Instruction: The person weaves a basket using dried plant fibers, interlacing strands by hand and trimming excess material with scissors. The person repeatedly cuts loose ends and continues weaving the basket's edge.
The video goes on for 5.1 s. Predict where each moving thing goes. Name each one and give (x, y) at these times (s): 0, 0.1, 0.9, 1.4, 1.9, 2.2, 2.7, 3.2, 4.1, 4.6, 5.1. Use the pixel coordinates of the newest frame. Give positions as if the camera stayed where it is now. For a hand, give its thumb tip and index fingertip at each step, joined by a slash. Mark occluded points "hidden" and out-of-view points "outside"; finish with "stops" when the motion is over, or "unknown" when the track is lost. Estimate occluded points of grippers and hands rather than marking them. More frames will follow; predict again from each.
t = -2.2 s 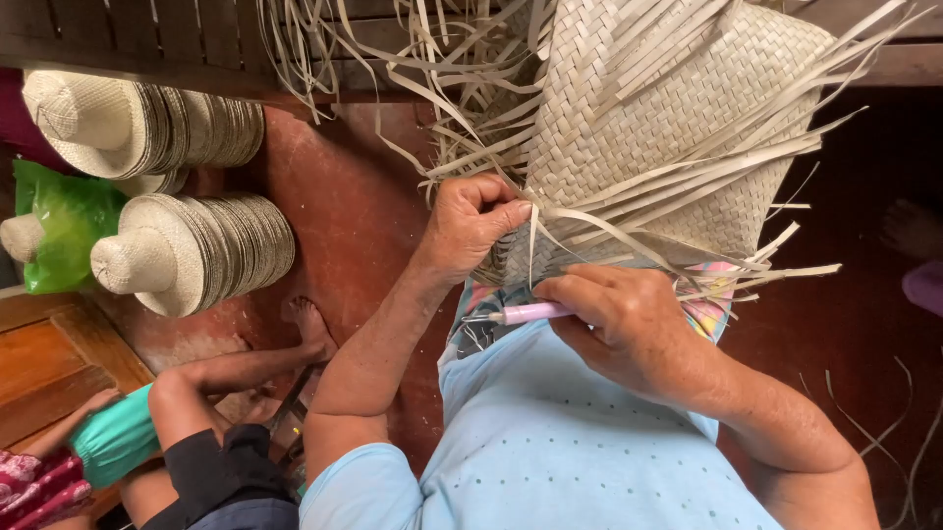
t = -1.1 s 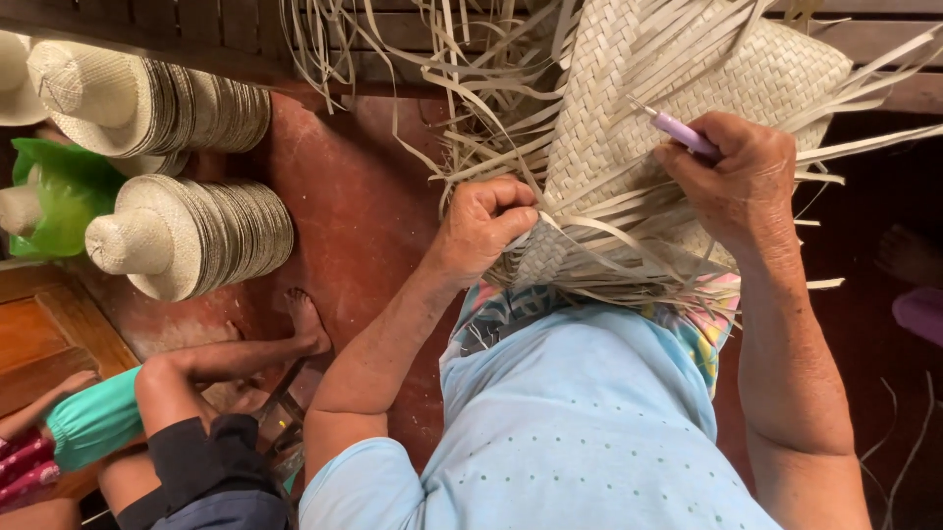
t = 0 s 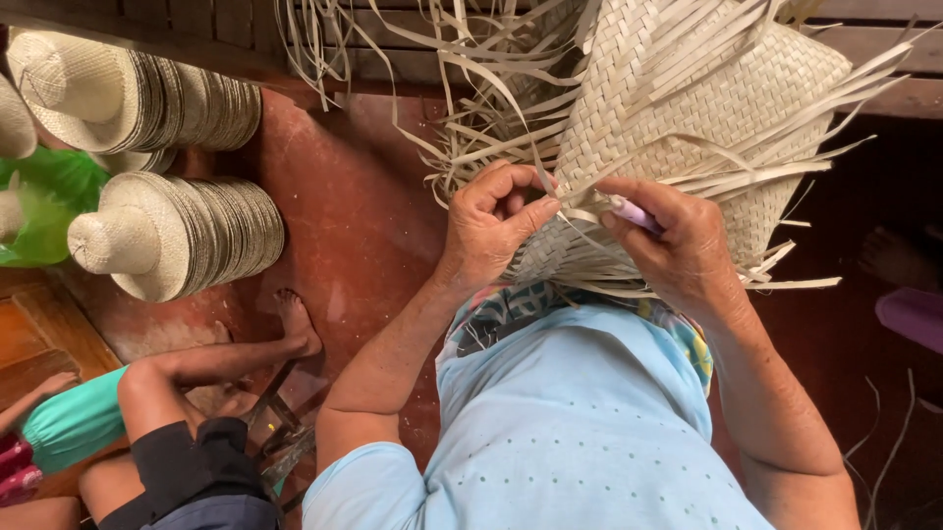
lilac-handled craft tool: (631, 213) (634, 214) (644, 220) (605, 244) (633, 161) (640, 181) (816, 148) outside (751, 196) (876, 239) (709, 305)
left hand: (562, 206)/(553, 186) (564, 212)/(559, 195) (522, 193)/(529, 193) (543, 176)/(539, 185) (546, 198)/(549, 199) (556, 195)/(552, 201) (541, 184)/(535, 199) (542, 184)/(533, 201) (619, 348)/(611, 342) (489, 220)/(493, 215) (514, 200)/(519, 190)
right hand: (608, 218)/(598, 186) (606, 218)/(597, 185) (610, 227)/(607, 200) (596, 243)/(593, 233) (608, 178)/(622, 187) (609, 204)/(629, 225) (774, 139)/(793, 143) outside (747, 196)/(731, 191) (830, 230)/(819, 225) (699, 341)/(665, 324)

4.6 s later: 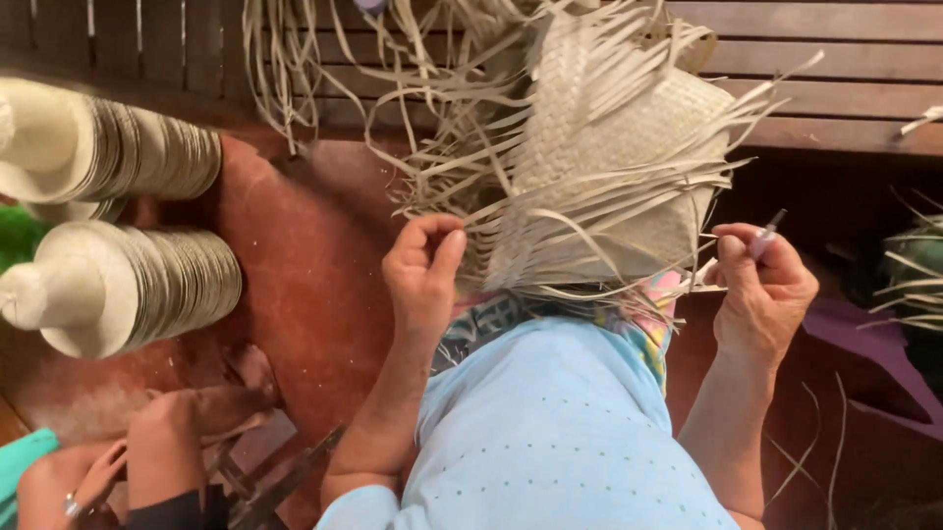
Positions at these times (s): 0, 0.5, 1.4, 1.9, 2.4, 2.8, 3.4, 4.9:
lilac-handled craft tool: (763, 241) (646, 301) (816, 248) (861, 227) (839, 277) hidden hidden hidden
blue-handled scissors: hidden hidden hidden outside (901, 254) (551, 323) (495, 302) (570, 201)
left hand: (454, 233)/(458, 229) (475, 218)/(480, 208) (417, 193)/(422, 183) (413, 195)/(413, 184) (419, 209)/(424, 197) (530, 313)/(544, 306) (478, 348)/(508, 317) (500, 189)/(506, 198)
right hand: (730, 236)/(721, 235) (641, 332)/(612, 324) (869, 194)/(863, 173) outside outside/(938, 238) (554, 317)/(540, 313) (503, 273)/(495, 251) (641, 203)/(649, 198)

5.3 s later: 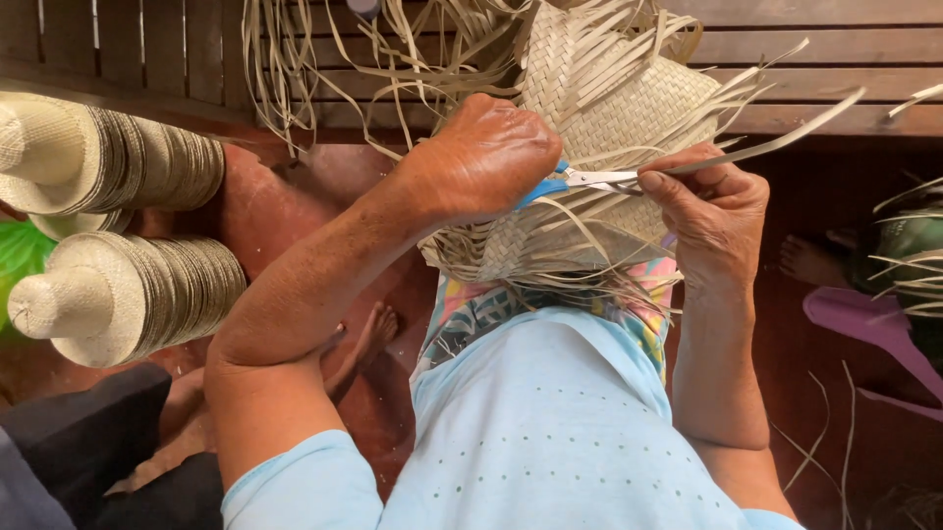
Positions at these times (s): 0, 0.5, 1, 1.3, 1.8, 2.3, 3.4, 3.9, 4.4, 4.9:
woven straw basket: (601, 132) (601, 132) (601, 132) (601, 132) (601, 132) (582, 121) (599, 124) stops
blue-handled scissors: (566, 180) (365, 30) (359, 84) (363, 82) (383, 81) (382, 68) stops
long dried fiber strip: (766, 147) (767, 132) outside outside hidden hidden hidden hidden hidden hidden
left hand: (510, 164)/(514, 180) (393, 69)/(387, 30) (361, 98)/(356, 105) (362, 90)/(362, 102) (379, 80)/(375, 92) (338, 110)/(329, 88) (504, 201)/(507, 187) (517, 210)/(522, 189) (499, 196)/(491, 189) (508, 195)/(493, 188)
right hand: (642, 174)/(647, 167) (687, 146)/(676, 163) (741, 23)/(732, 17) (722, 2)/outside (584, 178)/(583, 150) (576, 195)/(582, 194) (550, 164)/(543, 157) (551, 204)/(538, 199) (557, 201)/(543, 190) (548, 228)/(533, 216)

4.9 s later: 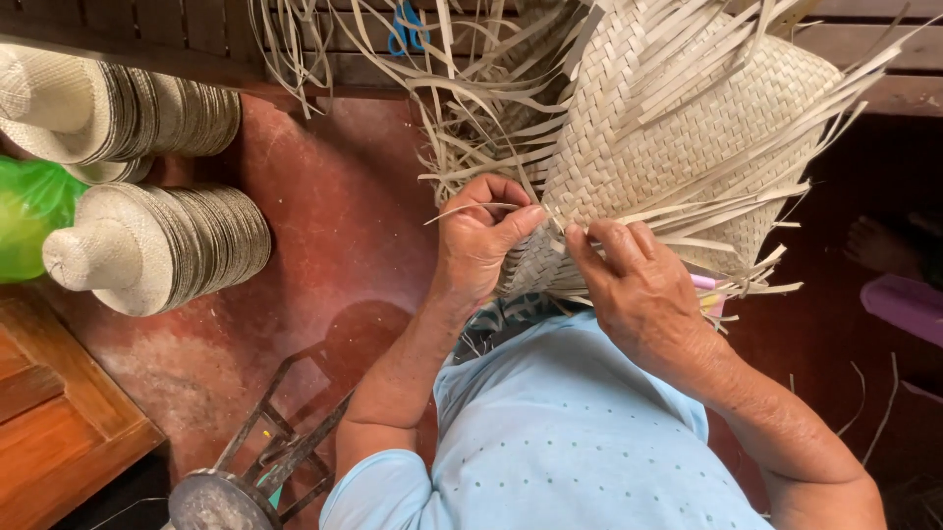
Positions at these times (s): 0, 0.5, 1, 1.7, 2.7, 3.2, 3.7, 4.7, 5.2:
left hand: (545, 208)/(528, 196) (544, 209)/(525, 187) (528, 198)/(518, 179) (531, 209)/(532, 193) (543, 194)/(531, 191) (546, 214)/(529, 194) (544, 216)/(541, 203) (552, 231)/(550, 219) (549, 231)/(540, 222)
right hand: (589, 252)/(573, 238) (631, 220)/(616, 203) (580, 234)/(572, 234) (536, 236)/(527, 232) (558, 214)/(561, 210) (585, 212)/(599, 188) (580, 239)/(568, 219) (622, 209)/(592, 191) (586, 217)/(582, 209)

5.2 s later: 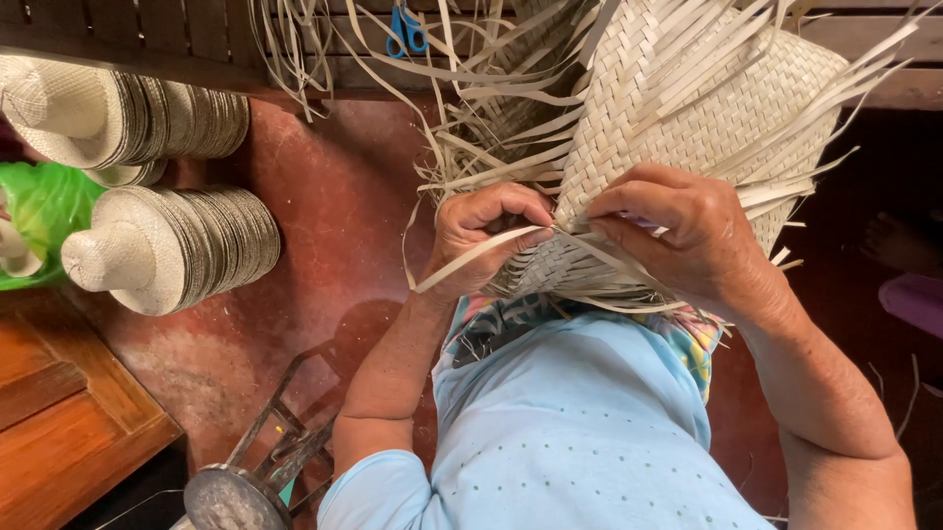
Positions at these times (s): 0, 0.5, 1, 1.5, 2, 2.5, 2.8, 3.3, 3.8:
left hand: (554, 234)/(545, 225) (553, 236)/(543, 227) (548, 232)/(543, 225) (549, 221)/(547, 207) (546, 226)/(546, 203) (551, 214)/(546, 206) (555, 213)/(550, 202) (565, 227)/(578, 189) (554, 236)/(548, 238)
right hand: (592, 220)/(588, 211) (582, 217)/(582, 214) (572, 227)/(570, 216) (605, 212)/(579, 203) (598, 211)/(582, 201) (602, 209)/(587, 202) (604, 208)/(583, 205) (591, 211)/(579, 202) (588, 206)/(573, 204)

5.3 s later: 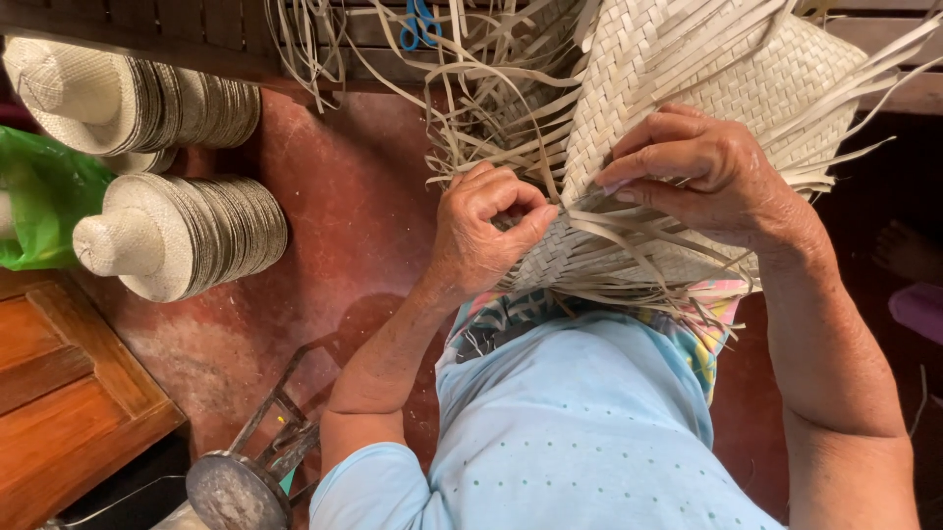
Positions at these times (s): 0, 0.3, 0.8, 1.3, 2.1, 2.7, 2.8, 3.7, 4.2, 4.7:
woven straw basket: (684, 106) (683, 106) (671, 117) (670, 116) (665, 123) (664, 126) (664, 125) (680, 122) (678, 121) (672, 123)
lilac-handled craft tool: (610, 187) (632, 175) (629, 189) (662, 170) (696, 147) (683, 135) (682, 134) (609, 176) (643, 163) (811, 125)
left hand: (552, 205)/(536, 219) (561, 204)/(545, 206) (556, 192)/(543, 195) (512, 195)/(524, 172) (545, 196)/(536, 211) (535, 178)/(536, 208) (547, 190)/(534, 208) (555, 195)/(548, 192) (565, 195)/(561, 186) (549, 181)/(544, 186)
right hand: (613, 187)/(597, 183) (624, 181)/(609, 172) (581, 186)/(586, 180) (623, 169)/(628, 167) (657, 157)/(660, 151) (657, 150)/(655, 146) (657, 151)/(654, 147) (549, 196)/(556, 173) (603, 165)/(614, 175) (715, 114)/(724, 122)

